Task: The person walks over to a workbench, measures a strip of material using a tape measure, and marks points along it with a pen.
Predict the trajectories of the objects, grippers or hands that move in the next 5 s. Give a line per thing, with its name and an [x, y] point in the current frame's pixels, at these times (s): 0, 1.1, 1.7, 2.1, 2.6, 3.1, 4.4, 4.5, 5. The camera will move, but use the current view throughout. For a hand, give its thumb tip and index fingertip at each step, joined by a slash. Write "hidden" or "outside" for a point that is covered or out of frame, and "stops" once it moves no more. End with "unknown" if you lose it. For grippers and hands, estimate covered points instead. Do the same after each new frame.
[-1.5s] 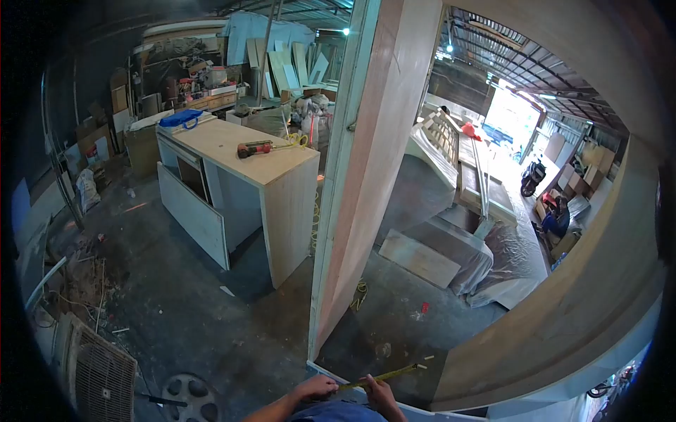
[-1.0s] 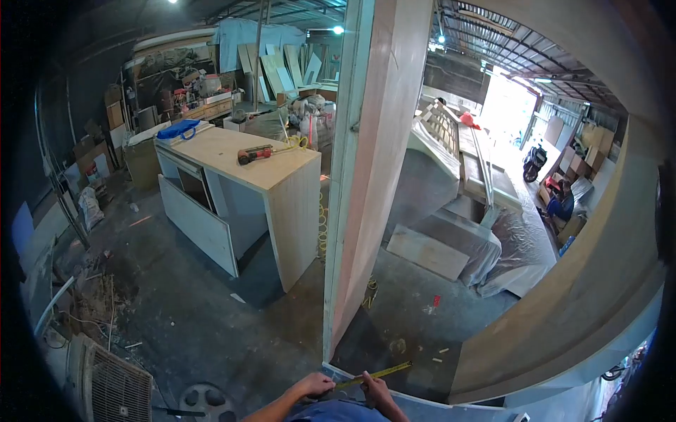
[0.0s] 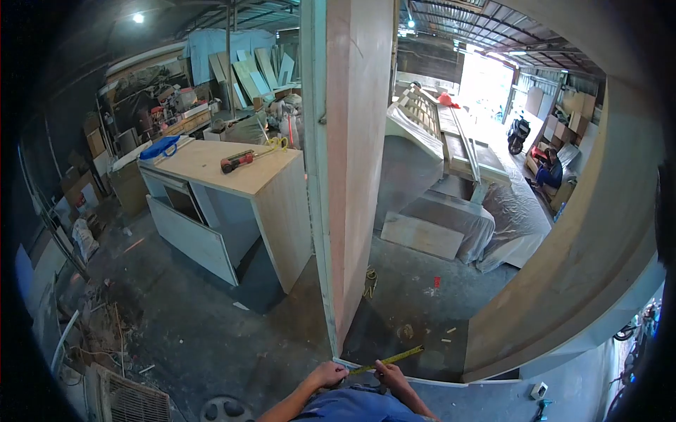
yellow tape measure: [344, 375] [281, 388] [180, 368] [130, 325] [88, 352] hidden hidden hidden hidden
black pen: hidden hidden hidden hidden [95, 301] [71, 340] hidden hidden hidden
left hand: [348, 372]/[345, 375] [282, 387]/[285, 390] [177, 363]/[184, 367] [128, 321]/[133, 323] [84, 353]/[87, 352] unknown
right hand: [377, 361]/[376, 374] [282, 371]/[294, 376] [194, 334]/[196, 340] [156, 287]/[157, 292] [90, 303]/[92, 307] [70, 339]/[72, 342] unknown

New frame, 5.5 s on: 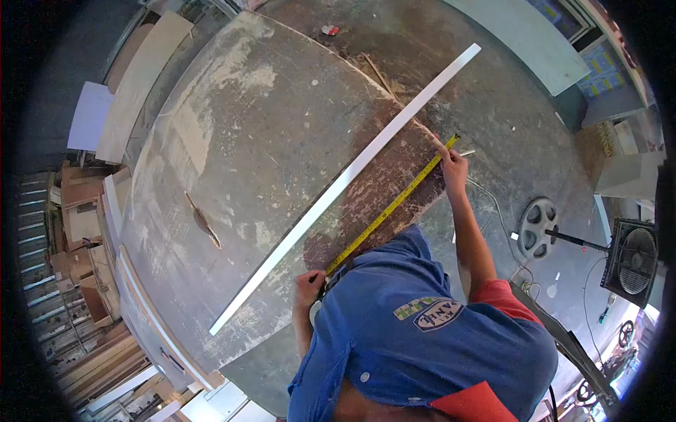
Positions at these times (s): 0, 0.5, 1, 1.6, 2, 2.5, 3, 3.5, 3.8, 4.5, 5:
yellow tape measure: [322, 281] [327, 278] [324, 278] [311, 276] [299, 285] [269, 311] [267, 310] [269, 309] [269, 309] [264, 318] [267, 313]
left hand: [323, 273]/[323, 274] [329, 272]/[328, 271] [325, 270]/[324, 272] [312, 266]/[311, 267] [301, 276]/[299, 280] [272, 300]/[271, 306] [273, 300]/[271, 306] [274, 299]/[272, 306] [273, 299]/[271, 307] [263, 304]/[265, 307] [269, 300]/[271, 304]
right hand: [442, 149]/[440, 157] [443, 147]/[440, 157] [445, 147]/[441, 156] [427, 130]/[432, 131] [428, 129]/[433, 130] [424, 130]/[431, 129] [423, 130]/[429, 128] [423, 131]/[429, 128] [422, 131]/[430, 130] [428, 96]/[418, 95] [421, 113]/[414, 108]

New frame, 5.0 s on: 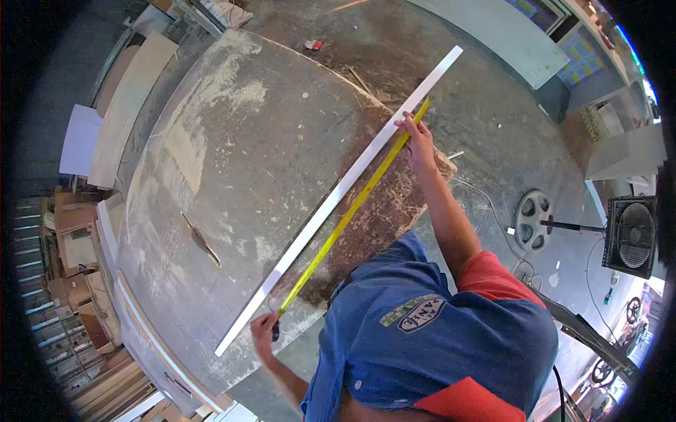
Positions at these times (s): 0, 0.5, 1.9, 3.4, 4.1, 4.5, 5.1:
yellow tape measure: [276, 326] [307, 263] [304, 266] [239, 343] [235, 347] stops
long white strip: [349, 181] [349, 181] [312, 236] [280, 285] [256, 312] [249, 316] [248, 322]
left hand: [275, 314]/[277, 319] [307, 247]/[303, 251] [301, 259]/[298, 261] [238, 336]/[236, 339] [237, 337]/[235, 339] [231, 340]/[232, 341] [229, 342]/[230, 343]
right hand: [412, 116]/[404, 113] [418, 100]/[416, 108] [349, 204]/[336, 199] [391, 172]/[382, 160] [294, 285]/[281, 279] stops

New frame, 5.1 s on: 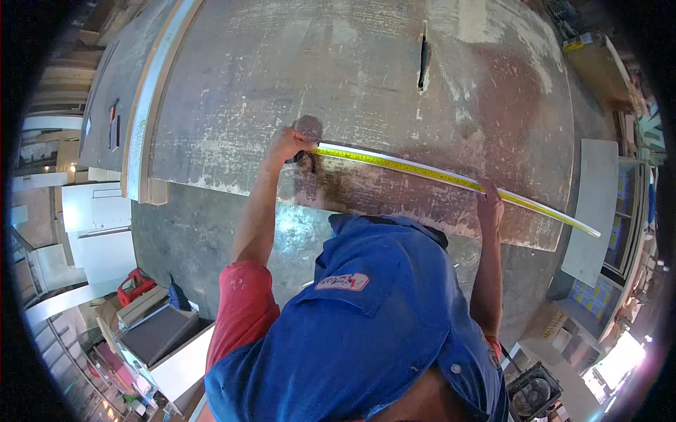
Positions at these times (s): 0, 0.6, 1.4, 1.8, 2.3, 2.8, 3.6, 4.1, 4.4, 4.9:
yellow tape measure: [300, 154] [307, 154] [313, 159] [359, 169] [358, 174] [361, 173] [355, 171] stops
long white strip: [456, 177] [455, 180] [464, 179] [419, 177] stops
left hand: [315, 146]/[305, 146] [314, 145]/[304, 150] [314, 146]/[308, 147] [373, 162]/[366, 161] [371, 165]/[364, 163] [367, 164]/[358, 161] [372, 164]/[361, 162] [369, 163]/[359, 161] [370, 164]/[362, 162] [365, 162]/[357, 162]
right hand: [479, 195]/[482, 180] [481, 198]/[483, 183] [501, 199]/[504, 192] [492, 198]/[491, 191] [411, 187]/[409, 178] [441, 197]/[444, 186] [462, 218]/[462, 212] [459, 215]/[457, 216] [470, 216]/[460, 215] [470, 209]/[463, 210]

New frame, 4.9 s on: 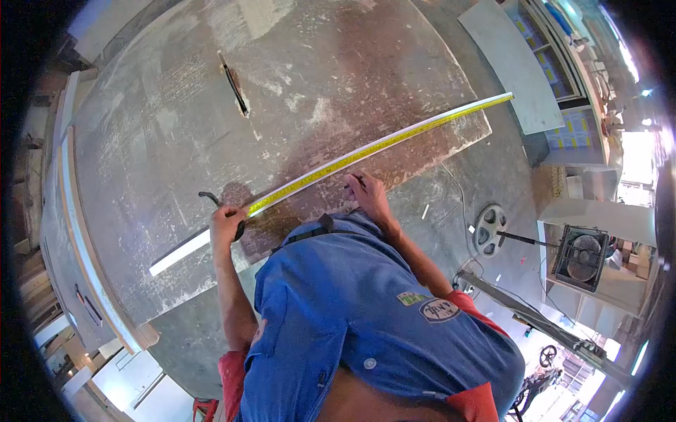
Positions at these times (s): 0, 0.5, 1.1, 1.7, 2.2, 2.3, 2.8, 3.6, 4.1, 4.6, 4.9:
black pen: [357, 183] [417, 128] [373, 137] [349, 141] [405, 109] [412, 108] [391, 124] [380, 133] stops
right hand: [351, 176]/[350, 181] [409, 125]/[406, 129] [368, 143]/[363, 142] [346, 148]/[343, 146] [399, 113]/[396, 111] [407, 111]/[404, 109] [388, 130]/[385, 127] [378, 139]/[375, 137] stops

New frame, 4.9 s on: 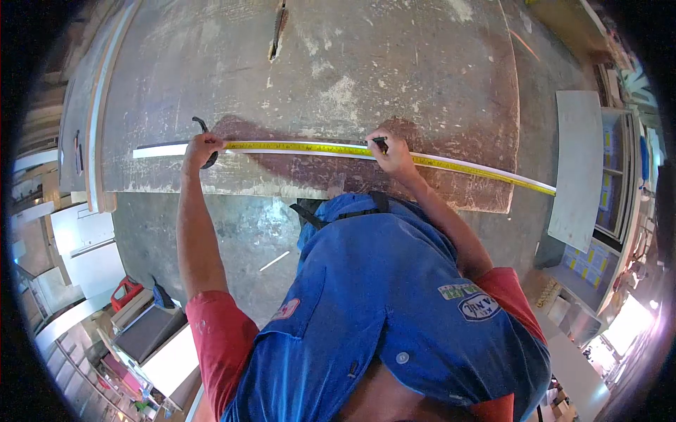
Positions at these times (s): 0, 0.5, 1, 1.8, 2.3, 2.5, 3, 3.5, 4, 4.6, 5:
yellow tape measure: [212, 157] [213, 157] [256, 156] [304, 152] [259, 160] [267, 157] [277, 157] stops
black pen: [378, 141] [384, 142] [383, 141] [382, 140] [382, 142] [383, 141] [382, 140] [359, 136] [413, 129] [382, 137] [379, 139]
left hand: [224, 144]/[219, 145] [224, 144]/[218, 144] [267, 143]/[262, 142] [317, 148]/[300, 149] [273, 146]/[260, 151] [281, 145]/[267, 148] [290, 145]/[277, 146] stops
right hand: [371, 144]/[370, 140] [375, 148]/[380, 136] [371, 150]/[378, 137] [372, 150]/[378, 137] [371, 150]/[378, 138] [372, 150]/[377, 137] [371, 150]/[377, 136] [354, 142]/[351, 124] [408, 127]/[403, 124] [373, 143]/[372, 139] [372, 145]/[372, 141]

